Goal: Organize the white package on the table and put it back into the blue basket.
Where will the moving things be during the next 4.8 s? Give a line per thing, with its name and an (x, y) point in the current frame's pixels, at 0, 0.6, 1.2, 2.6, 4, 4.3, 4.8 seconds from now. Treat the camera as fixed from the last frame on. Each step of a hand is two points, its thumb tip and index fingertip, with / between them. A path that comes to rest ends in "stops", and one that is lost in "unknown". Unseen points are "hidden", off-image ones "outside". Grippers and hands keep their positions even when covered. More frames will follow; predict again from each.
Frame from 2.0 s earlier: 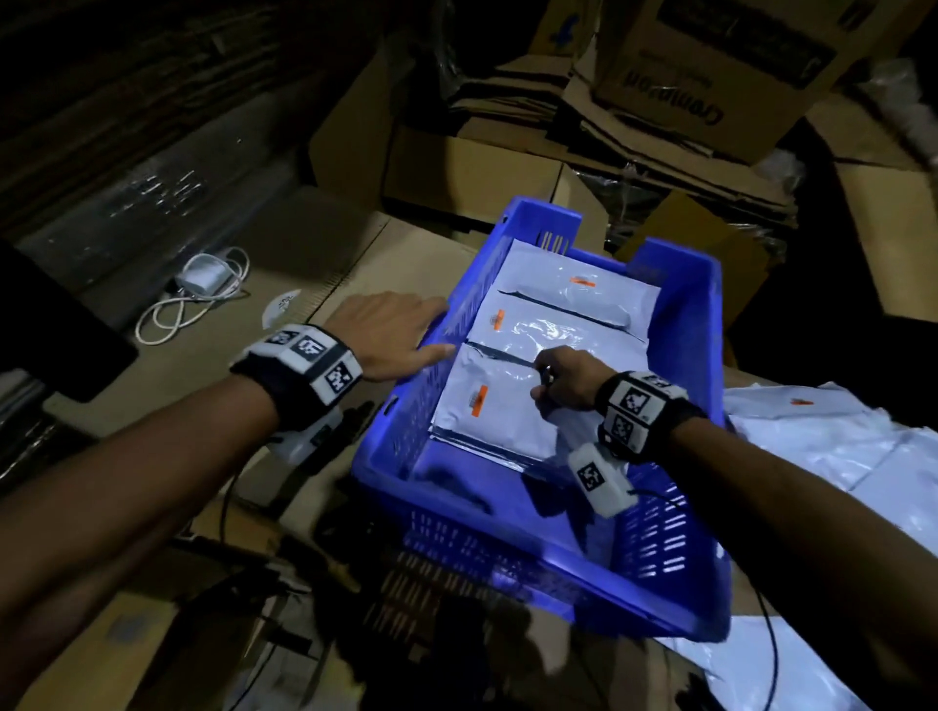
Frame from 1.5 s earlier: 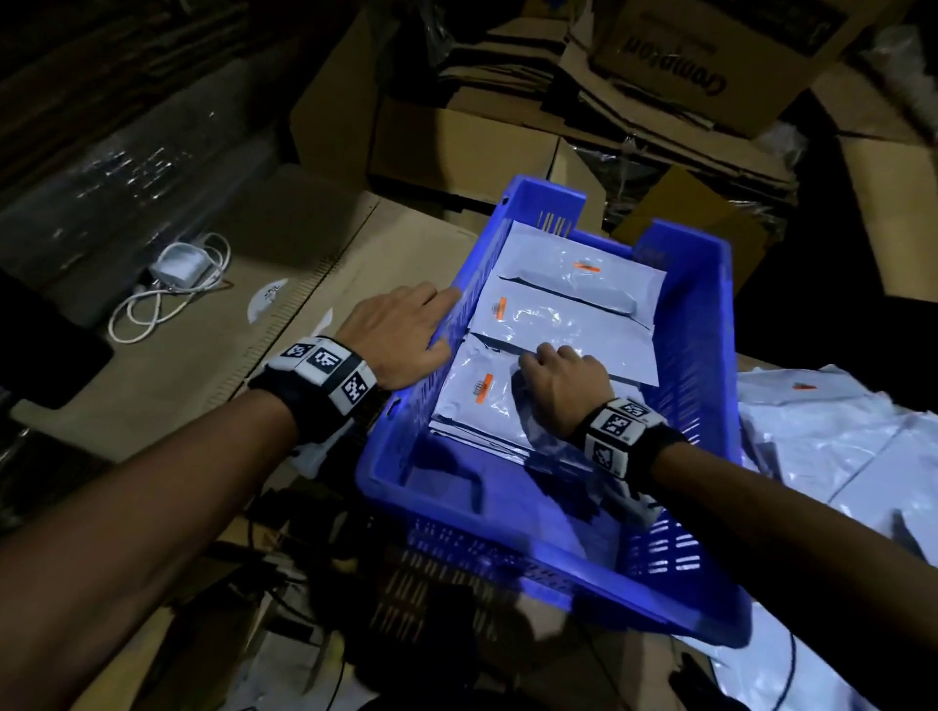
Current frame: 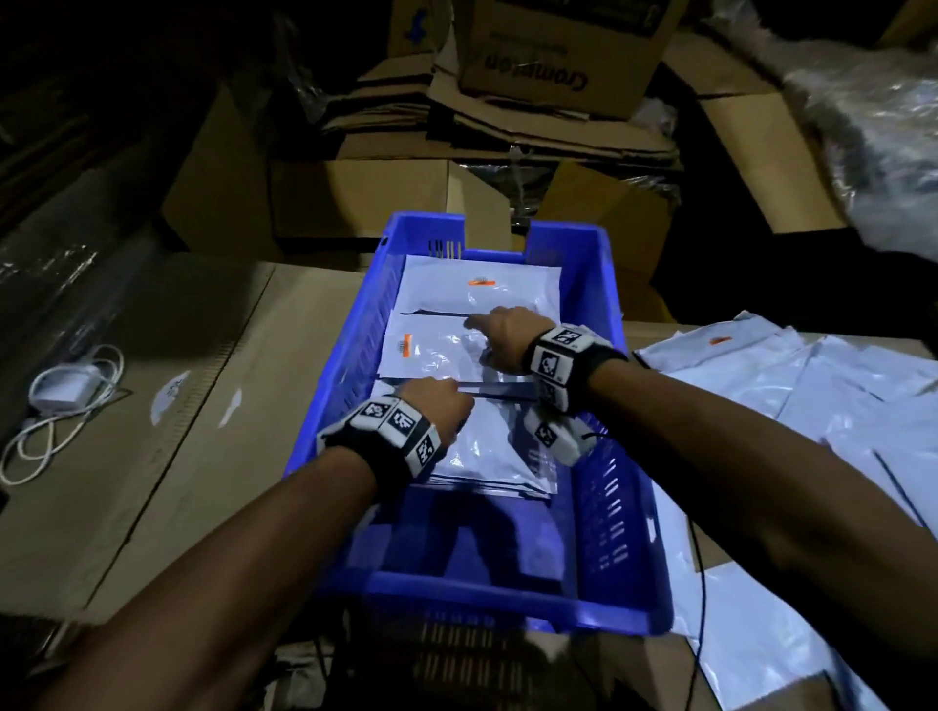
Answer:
left hand: (450, 429)/(454, 422) (445, 451)/(453, 415) (450, 400)/(446, 391) (484, 310)/(474, 303) (742, 502)/(732, 495) (734, 493)/(727, 493) (732, 493)/(731, 492)
right hand: (483, 355)/(468, 322) (450, 366)/(429, 341) (468, 341)/(454, 312) (518, 269)/(517, 255) (779, 462)/(767, 426) (773, 481)/(761, 432) (777, 479)/(766, 428)

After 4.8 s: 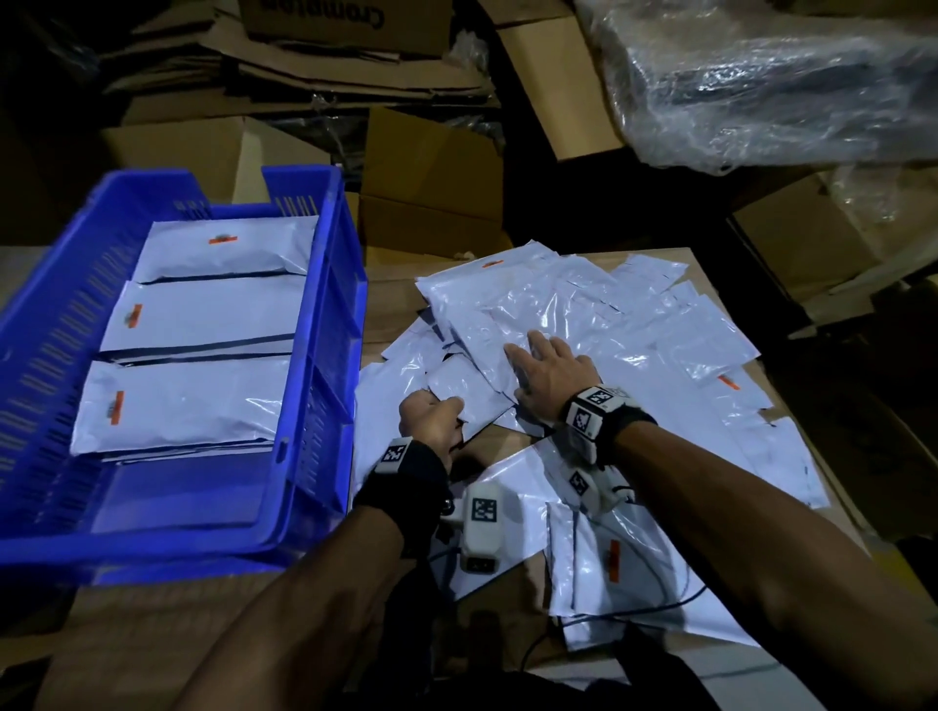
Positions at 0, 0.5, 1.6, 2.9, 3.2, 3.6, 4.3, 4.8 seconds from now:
white package with orange label: (469, 390) (447, 398) (439, 325) (458, 352) (443, 361) (421, 324) (421, 283) (360, 284)
left hand: (459, 410)/(450, 408) (406, 390)/(392, 382) (432, 292)/(416, 278) (385, 243)/(386, 249) (401, 241)/(400, 251) (315, 212)/(319, 216) (302, 281)/(286, 273) (242, 203)/(241, 196)
right hand: (518, 390)/(510, 345) (525, 393)/(515, 369) (462, 402)/(463, 359) (510, 396)/(508, 373) (499, 399)/(501, 379) (522, 357)/(521, 345) (434, 286)/(414, 287) (369, 289)/(364, 254)

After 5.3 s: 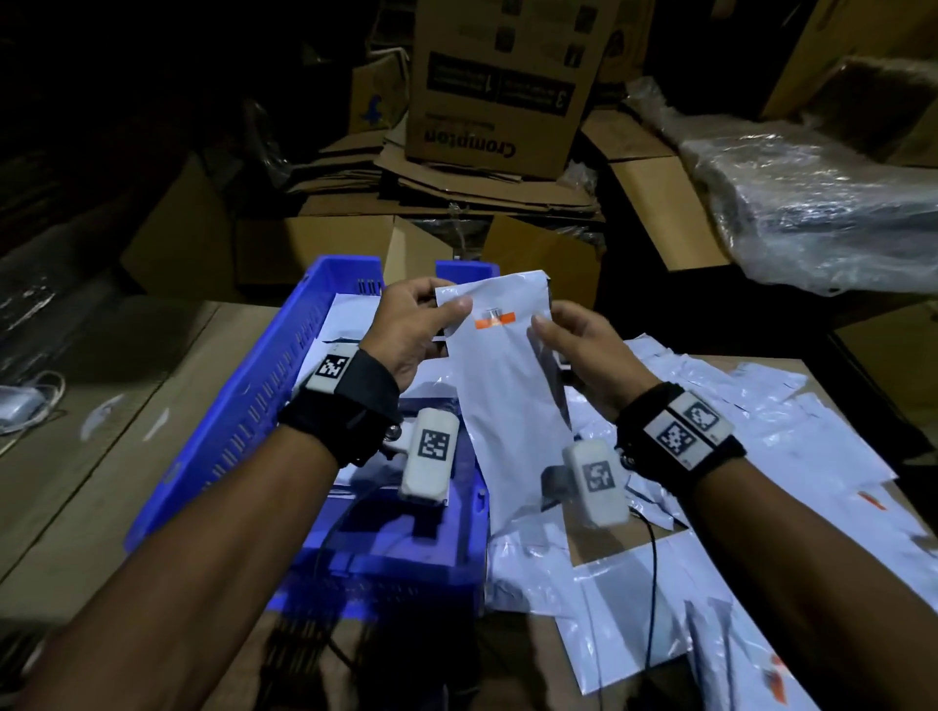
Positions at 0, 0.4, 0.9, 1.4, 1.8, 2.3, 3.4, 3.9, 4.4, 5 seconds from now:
white package with orange label: (509, 393) (495, 395) (417, 386) (347, 409) (352, 377) (359, 363) (383, 360) (379, 366) stops
left hand: (469, 303)/(462, 299) (446, 307)/(448, 310) (310, 320)/(313, 326) (185, 393)/(178, 365) (245, 397)/(242, 359) (254, 378)/(257, 336) (357, 342)/(363, 340) (362, 369)/(363, 360) (383, 368)/(381, 350) (379, 366)/(374, 353)
right hand: (531, 320)/(523, 321) (514, 291)/(511, 316) (456, 386)/(454, 355) (378, 384)/(368, 365) (395, 353)/(388, 350) (382, 347)/(389, 327) (412, 379)/(424, 361) (420, 374)/(427, 362) (391, 327)/(384, 311) (396, 329)/(388, 308)

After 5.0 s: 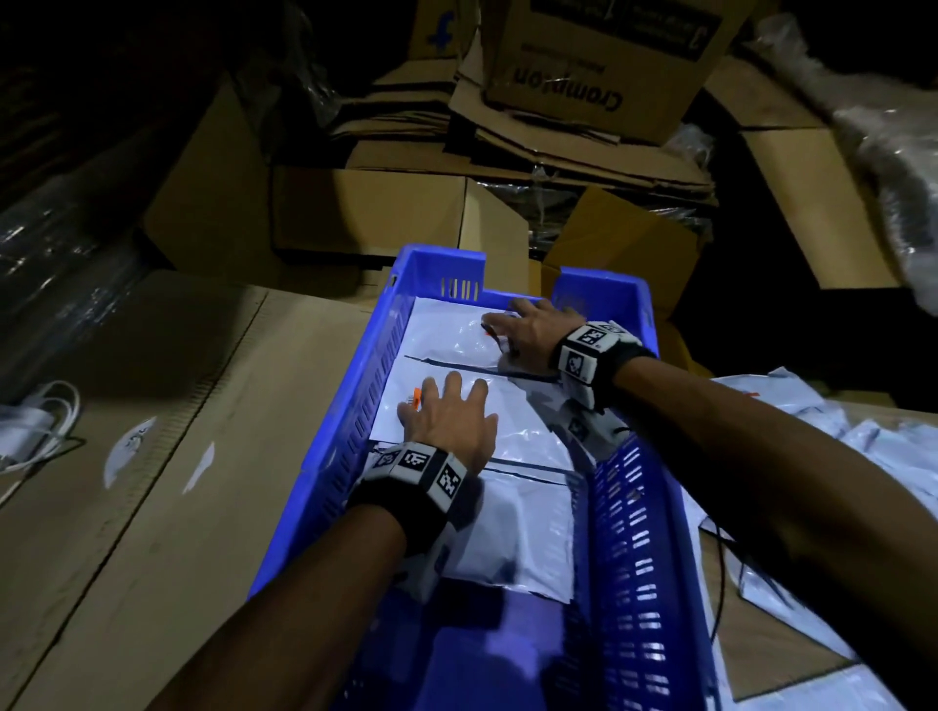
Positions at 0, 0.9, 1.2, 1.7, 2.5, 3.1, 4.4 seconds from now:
white package with orange label: outside outside outside (872, 676) outside outside outside
left hand: (490, 413)/(477, 389) (903, 518)/(848, 495) (852, 572)/(772, 553) (797, 548)/(727, 495) outside outside outside
right hand: (504, 357)/(490, 324) (836, 634)/(830, 612) (729, 653)/(735, 639) (830, 658)/(880, 680) outside outside outside

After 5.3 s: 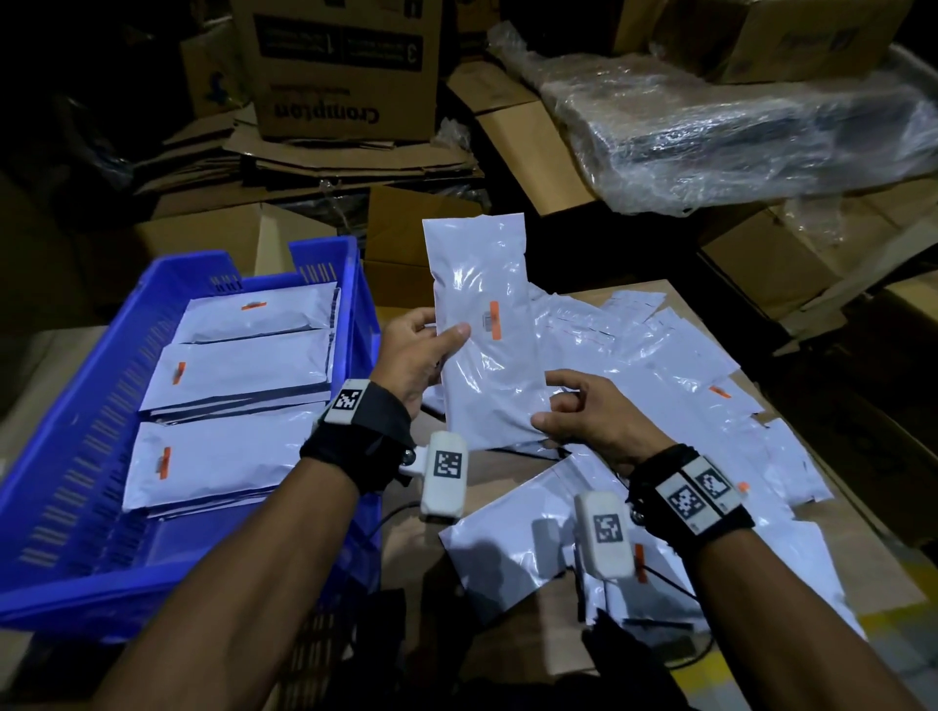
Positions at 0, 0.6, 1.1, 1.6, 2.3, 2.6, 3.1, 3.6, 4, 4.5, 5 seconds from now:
white package with orange label: (487, 331) (489, 309) (396, 339) (280, 374) (224, 355) (229, 355) (225, 356) (233, 298) (241, 309) (247, 305) (264, 313)
left hand: (464, 328)/(458, 318) (478, 369)/(461, 311) (366, 339)/(384, 303) (171, 358)/(175, 343) (104, 381)/(104, 341) (106, 379)/(106, 344) (103, 379)/(100, 342) (163, 350)/(169, 336) (217, 377)/(227, 369) (217, 299)/(221, 287) (234, 317)/(236, 315)
right hand: (534, 420)/(539, 383) (539, 390)/(545, 348) (445, 305)/(435, 238) (318, 356)/(319, 330) (231, 331)/(242, 311) (230, 334)/(238, 316) (229, 392)/(215, 339) (242, 323)/(226, 276) (241, 316)/(227, 300) (268, 287)/(278, 285) (281, 308)/(287, 308)

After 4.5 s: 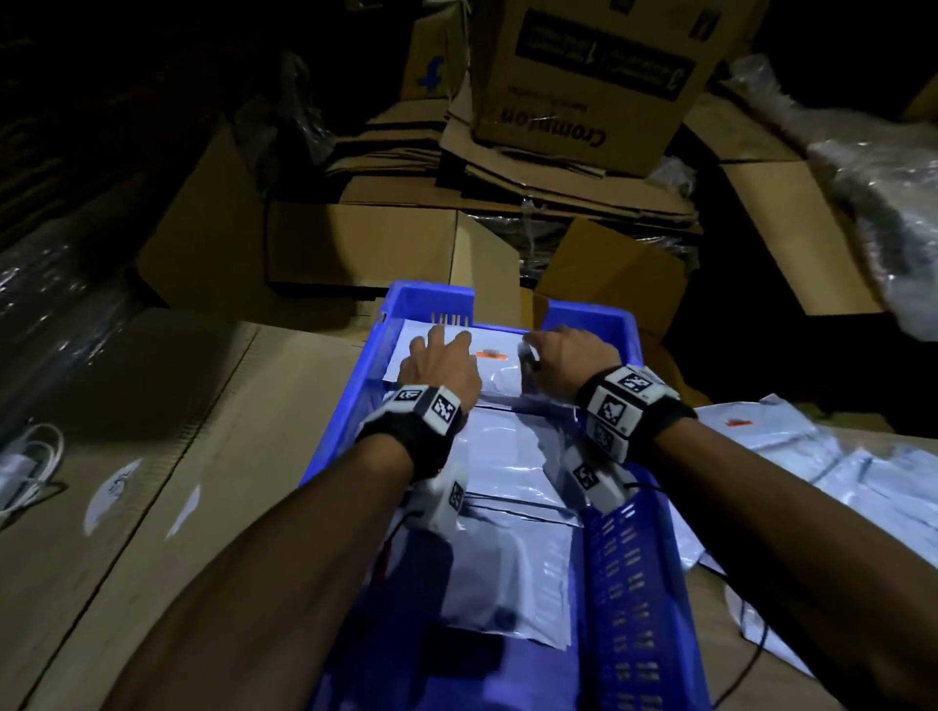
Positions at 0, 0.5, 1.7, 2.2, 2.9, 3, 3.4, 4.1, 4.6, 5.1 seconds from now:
left hand: (467, 360)/(465, 340) (462, 373)/(458, 367) (457, 465)/(490, 442) (465, 464)/(483, 442) (761, 470)/(718, 441) (828, 500)/(777, 465) (893, 588)/(848, 557) outside outside outside
right hand: (525, 358)/(526, 352) (521, 380)/(520, 376) (494, 380)/(481, 357) (491, 375)/(488, 360) (848, 547)/(836, 519) (910, 601)/(896, 566) outside outside outside outside

